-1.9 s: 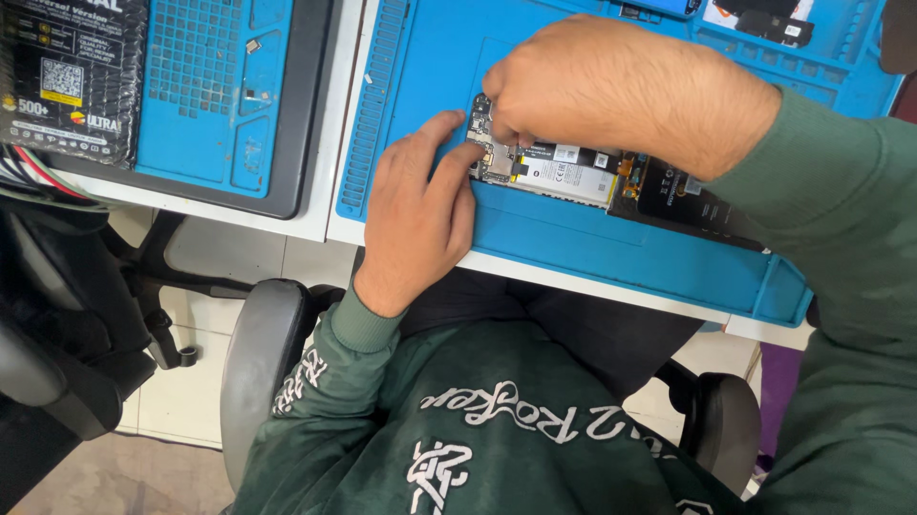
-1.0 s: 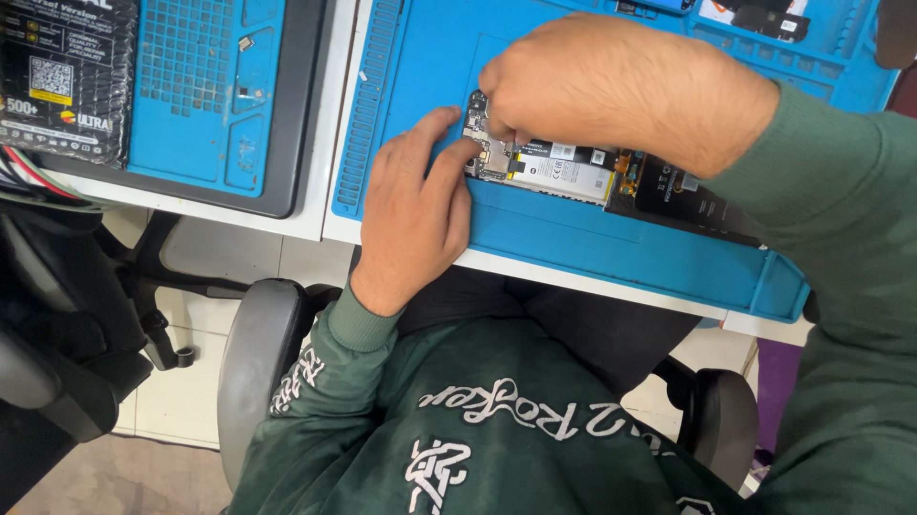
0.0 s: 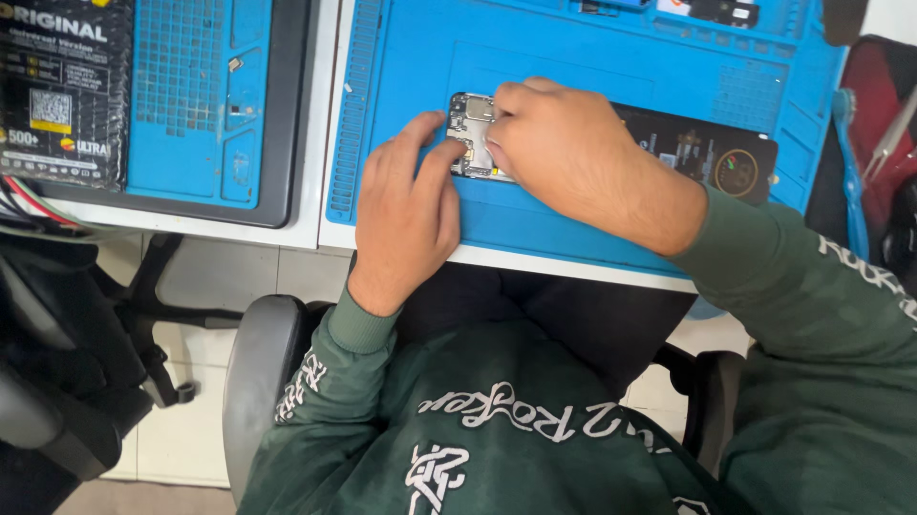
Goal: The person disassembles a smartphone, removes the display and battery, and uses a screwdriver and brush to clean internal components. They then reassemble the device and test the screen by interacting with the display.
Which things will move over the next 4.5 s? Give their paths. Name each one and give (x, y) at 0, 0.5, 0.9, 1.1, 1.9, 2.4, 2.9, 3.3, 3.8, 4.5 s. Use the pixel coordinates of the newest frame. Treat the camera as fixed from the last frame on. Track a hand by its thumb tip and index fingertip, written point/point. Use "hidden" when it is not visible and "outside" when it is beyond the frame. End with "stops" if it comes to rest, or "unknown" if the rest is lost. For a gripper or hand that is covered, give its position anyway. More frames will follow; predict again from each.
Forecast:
left hand: (441, 179)/(457, 141) (450, 180)/(465, 153) (445, 178)/(459, 147) (442, 176)/(456, 145) (443, 174)/(454, 142) (445, 173)/(459, 142) (444, 174)/(459, 143) (444, 175)/(458, 143) (453, 185)/(476, 152) (455, 186)/(485, 157)
right hand: (498, 156)/(508, 150) (516, 158)/(517, 146) (510, 152)/(516, 143) (506, 151)/(517, 145) (505, 142)/(498, 126) (499, 122)/(509, 114) (503, 126)/(505, 115) (505, 129)/(504, 118) (499, 149)/(503, 141) (511, 148)/(510, 128)

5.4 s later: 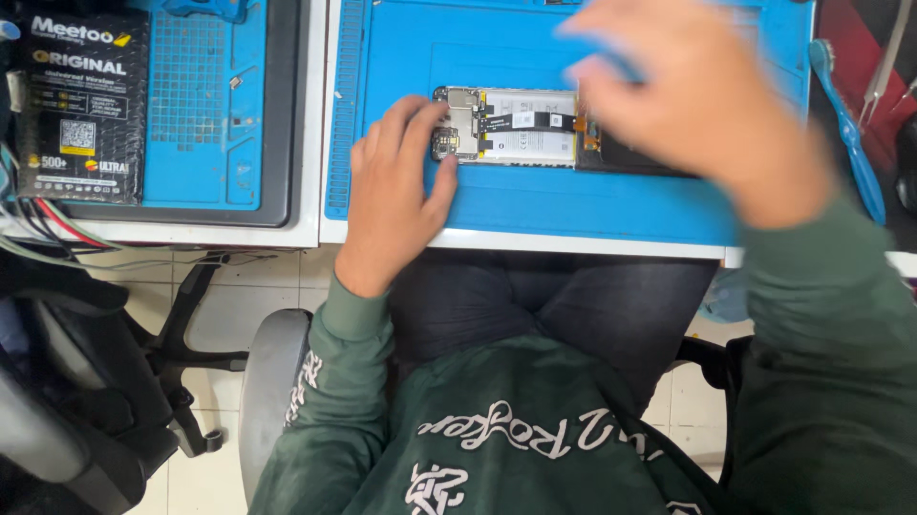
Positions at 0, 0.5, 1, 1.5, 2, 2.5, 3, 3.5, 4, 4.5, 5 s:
opened smartphone body: (513, 127) (496, 139) (512, 130) (495, 115) (491, 117) (491, 118) (488, 116) stops
metal tweezers: (883, 66) (827, 59) (676, 34) outside (432, 2) (427, 11) (425, 13) (424, 14) (428, 14) (422, 15) outside
phone motherboard: (458, 123) (436, 139) (459, 128) (446, 118) (447, 124) stops
left hand: (449, 163)/(444, 112) (452, 178)/(438, 94) (472, 179)/(458, 88) (465, 178)/(451, 80) (466, 181)/(454, 87) (466, 182)/(454, 85) (466, 183)/(454, 85) (467, 181)/(452, 89) (464, 163)/(453, 91) (465, 162)/(452, 93) (470, 165)/(460, 91)
right hand: (616, 89)/(615, 60) (846, 44)/(862, 42) unknown

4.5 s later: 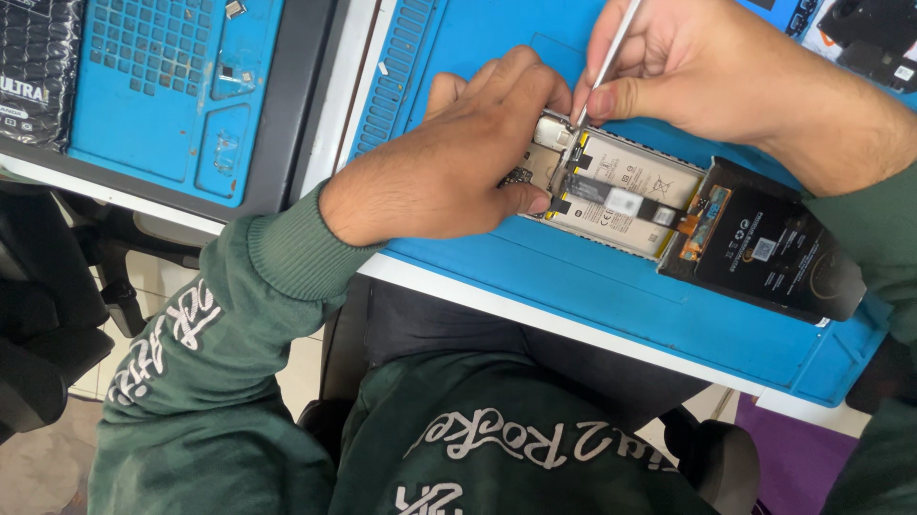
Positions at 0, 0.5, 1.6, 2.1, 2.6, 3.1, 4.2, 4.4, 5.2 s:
opened smartphone body: (605, 185) (615, 194) (623, 198) (640, 199) (659, 216) (657, 235) stops
phone display with flex cable: (762, 246) (762, 246) (762, 246) (762, 246) (809, 239) (839, 189) (911, 290) outside (820, 164)
metal tweezers: (610, 60) (718, 67) (903, 201) outside outside stops
phone motherboard: (545, 157) (553, 165) (549, 172) (567, 172) (598, 160) hidden hidden hidden (565, 198)
left hand: (544, 207)/(567, 117) (549, 214)/(579, 121) (572, 206)/(583, 182) (585, 205)/(585, 166) (589, 229)/(617, 194) (660, 176)/(716, 110) (883, 269)/outside (886, 283)/outside (823, 60)/(831, 32)
right hand: (591, 102)/(593, 84) (690, 51)/(673, 55) (782, 169)/(804, 139) (896, 184)/outside (746, 291)/(813, 189) (774, 241)/(863, 135) (846, 346)/outside outside outside

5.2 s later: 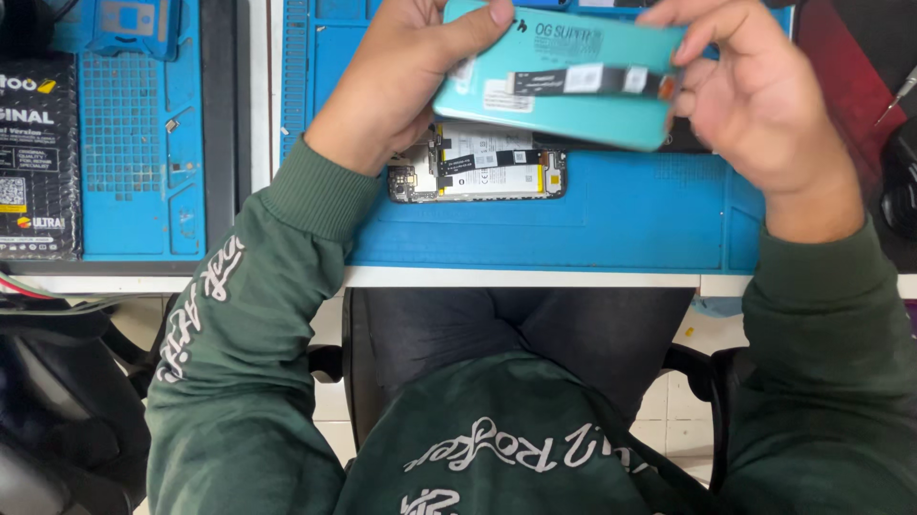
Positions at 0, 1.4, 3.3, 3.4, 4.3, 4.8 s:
opened smartphone body: (479, 166) (479, 166) (473, 163) (478, 162) (507, 154) (515, 142)
phone display with flex cable: (556, 77) (623, 105) hidden hidden hidden hidden
black printed backing sheet: (673, 140) (630, 147) hidden hidden hidden hidden
phone motherboard: (413, 172) hidden (414, 161) (422, 157) (452, 142) hidden
left hand: (502, 17)/(513, 3) (563, 157)/(585, 59) unknown
right hand: (674, 115)/(696, 57) (710, 33)/(710, 23) (504, 218)/(494, 117) (513, 215)/(506, 114) (540, 215)/(547, 99) (552, 169)/(568, 97)

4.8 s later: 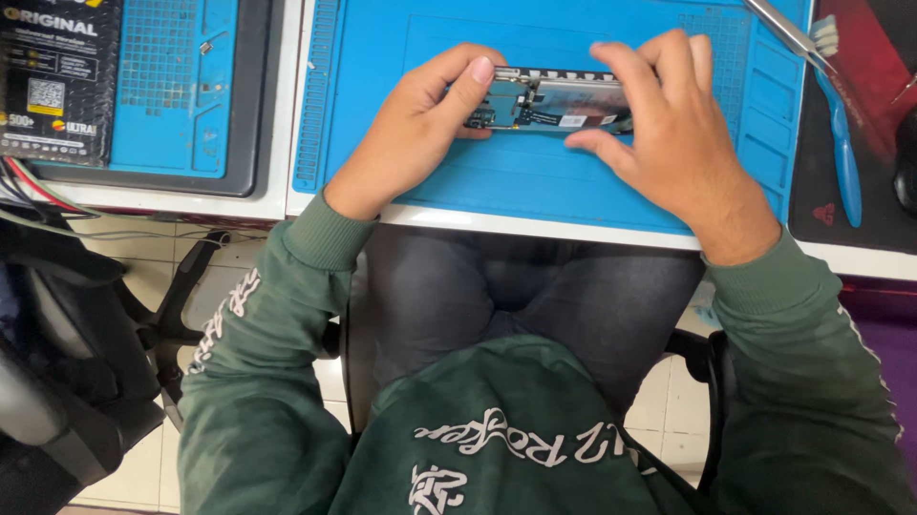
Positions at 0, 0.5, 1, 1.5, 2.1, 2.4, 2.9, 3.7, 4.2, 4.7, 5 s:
opened smartphone body: (552, 102) (556, 159) (567, 161) (610, 81) (602, 97) (603, 97) (603, 98) (591, 96) (602, 109) stops
metal tweezers: (792, 37) (792, 37) (792, 37) (792, 37) (773, 37) (829, 18) outside outside outside outside outside
phone motherboard: hidden hidden hidden (595, 8) (616, 24) (617, 25) (614, 25) (599, 23) (622, 48) stops
left hand: (484, 71)/(509, 81) (484, 208)/(533, 95) (496, 201)/(525, 78) outside (594, 106)/(601, 13) (596, 105)/(602, 28) (589, 74)/(603, 30) (575, 50)/(594, 32) (601, 96)/(610, 58) (600, 100)/(614, 43) (597, 96)/outside
right hand: (582, 141)/(606, 63) (589, 221)/(604, 143) (601, 219)/(613, 128) (652, 95)/(594, 74) (779, 65)/(796, 35) (791, 65)/(798, 64) (740, 27)/(773, 16) (715, 42)/(736, 33) (790, 14)/(786, 10) (776, 8)/(764, 10) (747, 4)/(737, 18)

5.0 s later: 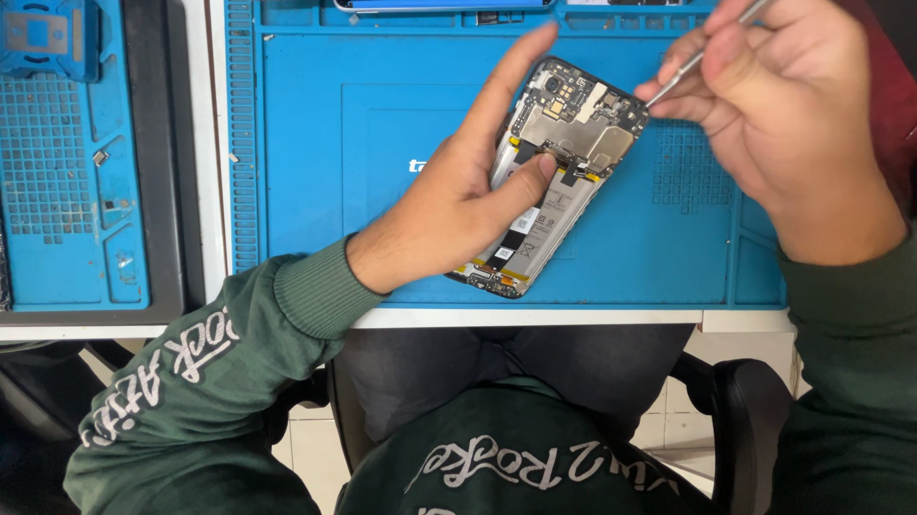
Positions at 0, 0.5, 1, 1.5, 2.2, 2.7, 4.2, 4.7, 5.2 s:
opened smartphone body: (553, 179) (545, 184) (540, 176) (540, 169) (508, 191) (506, 214) stops
metal tweezers: (706, 51) (692, 55) (690, 68) (748, 232) (651, 319) (617, 360) (750, 215) stops
phone motherboard: (580, 116) (577, 124) (569, 108) (646, 49) (616, 152) (586, 150) (546, 241) (545, 274) (534, 252)
blue toothbrush: (858, 202) (858, 202) (858, 202) (858, 202) (858, 202) (858, 202) (822, 243) (620, 318) (605, 316)
left hand: (552, 166)/(545, 53) (537, 163)/(555, 72) (537, 148)/(552, 53) (533, 154)/(515, 40) (517, 154)/(484, 64) (606, 259)/(573, 86) (473, 210)/(584, 160) (478, 213)/(548, 262) (459, 201)/(543, 245)
right hand: (727, 34)/(715, 47) (707, 42)/(698, 55) (630, 118)/(639, 109) (682, 114)/(704, 83) (664, 199)/(647, 201) (591, 207)/(627, 203) (807, 261)/(820, 242) (656, 316)/(627, 299) (656, 315)/(613, 307)

